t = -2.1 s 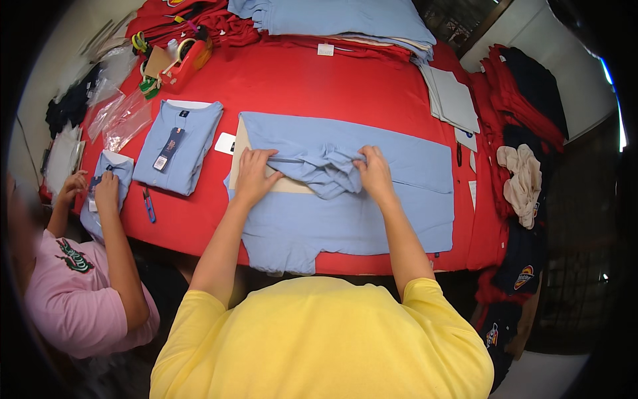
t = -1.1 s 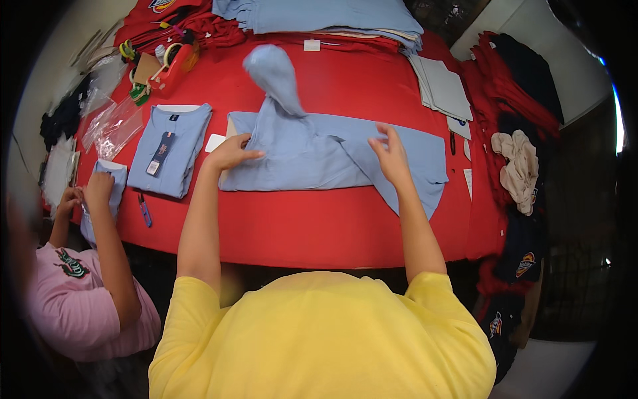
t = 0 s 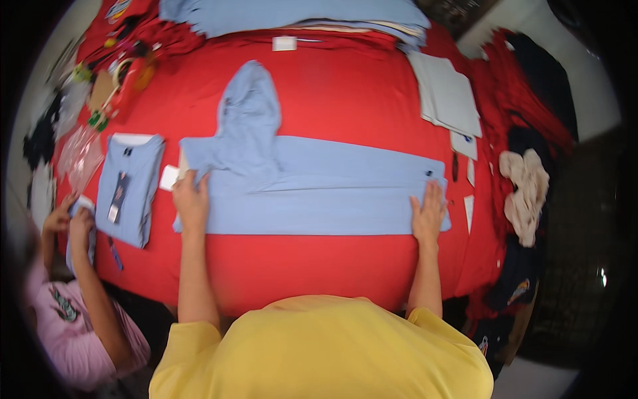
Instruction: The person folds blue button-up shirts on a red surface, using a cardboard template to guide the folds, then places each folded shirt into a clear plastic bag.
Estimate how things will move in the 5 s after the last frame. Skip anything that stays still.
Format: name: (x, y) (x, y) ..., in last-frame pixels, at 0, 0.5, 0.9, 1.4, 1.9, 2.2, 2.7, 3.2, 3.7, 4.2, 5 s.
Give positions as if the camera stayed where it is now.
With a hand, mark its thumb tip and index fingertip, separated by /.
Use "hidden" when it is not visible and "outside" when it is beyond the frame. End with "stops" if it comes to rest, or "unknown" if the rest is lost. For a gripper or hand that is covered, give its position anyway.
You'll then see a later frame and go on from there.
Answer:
light blue button-up shirt with cardboard insert: (309, 188) (291, 185) (286, 185) (289, 181) (294, 181) (299, 180) (299, 180) (299, 180) (299, 180) (316, 179) (329, 190)
left hand: (203, 177)/(194, 174) (199, 182)/(201, 176) (198, 180)/(205, 176) (196, 179)/(196, 174) (210, 180)/(210, 172) (177, 178)/(179, 178) (173, 290)/(168, 298) (199, 196)/(187, 184) (225, 198)/(211, 174) (323, 195)/(321, 167) (344, 208)/(346, 179)
right hand: (411, 199)/(427, 183) (271, 96)/(286, 89) (263, 116)/(269, 109) (260, 207)/(252, 201) (245, 223)/(230, 197) (242, 229)/(228, 198) unknown

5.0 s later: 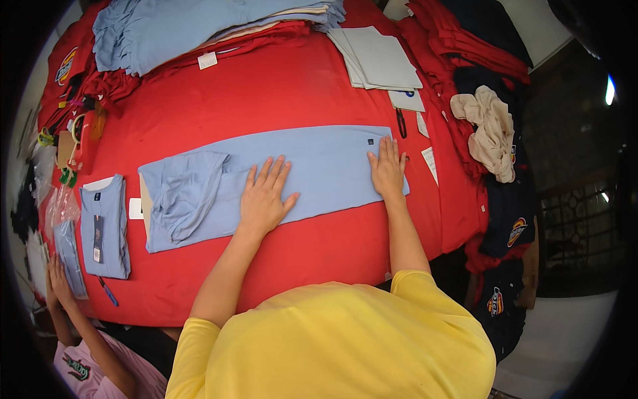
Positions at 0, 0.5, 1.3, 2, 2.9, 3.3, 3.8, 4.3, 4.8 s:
light blue button-up shirt with cardboard insert: (274, 180) (257, 181) (242, 184) (244, 182) (208, 181) (192, 195) (203, 192) (213, 189) (222, 181)
left hand: (294, 193)/(288, 164) (296, 192)/(287, 168) (285, 181)/(284, 163) (325, 131)/(320, 123) (188, 168)/(182, 158) (152, 195)/(144, 200) (152, 194)/(147, 199) (160, 203)/(159, 205) (178, 210)/(175, 200)
right hand: (372, 154)/(385, 139) (351, 155)/(364, 142) (342, 161)/(339, 152) (330, 153)/(327, 136) (298, 212)/(286, 186) (241, 178)/(236, 174) (236, 193)/(240, 191) (261, 174)/(259, 164) (271, 154)/(270, 141)

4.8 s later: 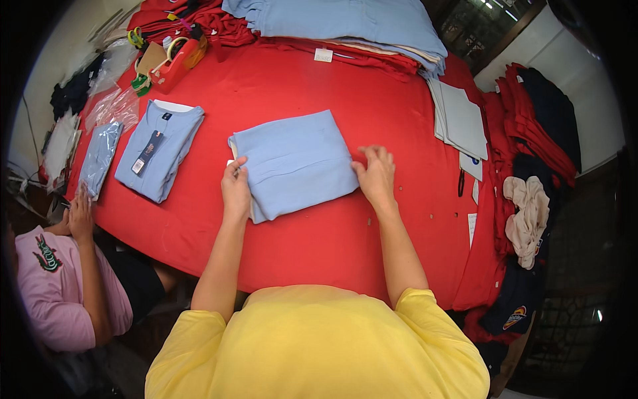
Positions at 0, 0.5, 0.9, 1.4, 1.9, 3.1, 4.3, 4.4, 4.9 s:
light blue button-up shirt with cardboard insert: (295, 165) (326, 167) (323, 164) (327, 168) (327, 173) (330, 172) (328, 183) (327, 181) (325, 188)
left hand: (245, 169)/(246, 159) (296, 231)/(291, 208) (309, 200)/(295, 192) (308, 203)/(296, 193) (283, 212)/(277, 186) (294, 200)/(288, 196) (284, 217)/(272, 222) (282, 218)/(269, 221) (285, 226)/(273, 223)
right hand: (355, 162)/(358, 151) (351, 205)/(345, 189) (346, 152)/(345, 151) (342, 160)/(347, 163) (348, 217)/(357, 211) (363, 207)/(364, 208) (360, 226)/(365, 231) (358, 226)/(365, 229) (361, 226)/(373, 219)

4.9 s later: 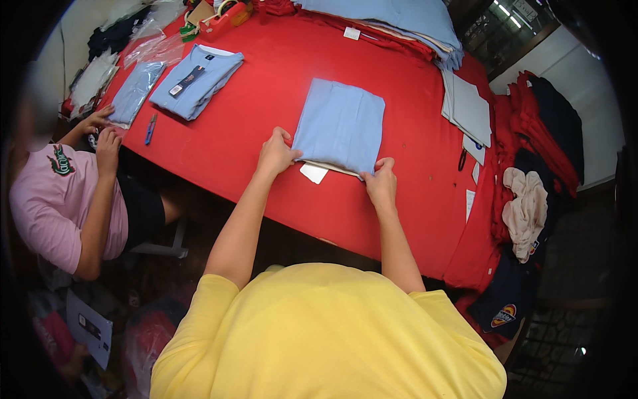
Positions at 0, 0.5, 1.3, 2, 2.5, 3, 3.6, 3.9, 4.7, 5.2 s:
light blue button-up shirt with cardboard insert: (340, 128) (366, 129) (343, 169) (358, 139) (364, 135) (359, 145) (348, 167) (352, 175) (354, 183) (355, 180)
blue shirt in clear plastic bag: (89, 327) (89, 327) (89, 327) (89, 327) (96, 345) (103, 301) (220, 89) (286, 53) (295, 59) (294, 53)
left hand: (300, 152)/(290, 148) (313, 74)/(319, 66) (325, 112)/(324, 109) (117, 311)/(128, 316) (108, 337)/(104, 336) (110, 316)/(96, 300) (175, 88)/(188, 67) (263, 36)/(269, 36) (302, 76)/(292, 56) (300, 67)/(293, 59)
right hand: (364, 169)/(375, 167) (438, 123)/(433, 115) (392, 132)/(388, 130) (399, 126)/(396, 123) (401, 129)/(399, 125) (402, 132)/(398, 128) (400, 150)/(396, 148) (404, 155)/(401, 153) (407, 163)/(403, 160) (407, 160)/(404, 157)

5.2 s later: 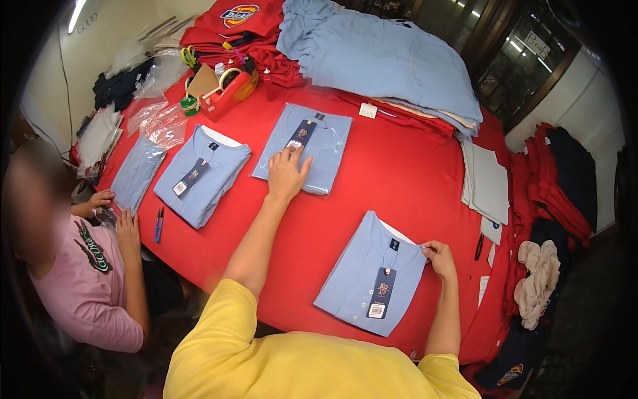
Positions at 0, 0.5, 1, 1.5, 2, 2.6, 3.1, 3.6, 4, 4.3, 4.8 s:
left hand: (312, 165)/(304, 153) (325, 169)/(327, 153) (352, 142)/(345, 125) (280, 132)/(272, 123) (358, 228)/(357, 207) (359, 217)/(360, 208) (368, 222)/(367, 215) (416, 254)/(411, 240) (421, 255)/(419, 248) (415, 254)/(413, 249) (394, 231)/(396, 224)
right hand: (423, 250)/(420, 248) (424, 251)/(421, 249) (425, 253)/(423, 251) (424, 252)/(422, 250) (418, 243)/(418, 240) (416, 241)/(412, 235) (419, 251)/(416, 247) (419, 263)/(426, 258) (425, 265)/(426, 255) (423, 267)/(426, 257) (413, 266)/(419, 254)

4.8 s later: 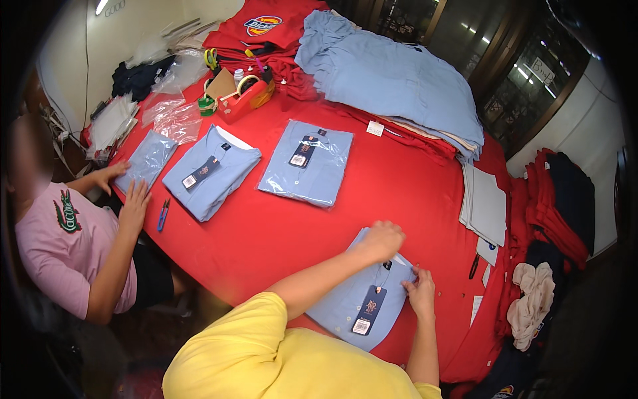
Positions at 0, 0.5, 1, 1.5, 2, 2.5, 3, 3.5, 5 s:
light blue button-up shirt with cardboard insert: (365, 291) (363, 291) (359, 291) (358, 292) (350, 282) (346, 281) (348, 280) (350, 276) (346, 273)
left hand: (390, 245)/(392, 239) (369, 241)/(369, 225) (369, 241)/(373, 234) (367, 238)/(372, 233) (373, 228)/(378, 229) (376, 225)/(377, 217) (297, 276)/(288, 282) (320, 274)/(319, 246) (357, 285)/(359, 274)
right hand: (407, 282)/(413, 271) (415, 270)/(416, 267) (412, 275)/(413, 272) (413, 282)/(412, 273) (406, 287)/(405, 280) (402, 286)/(405, 280) (393, 247)/(396, 247) (388, 257)/(395, 256) (397, 284)/(404, 284)

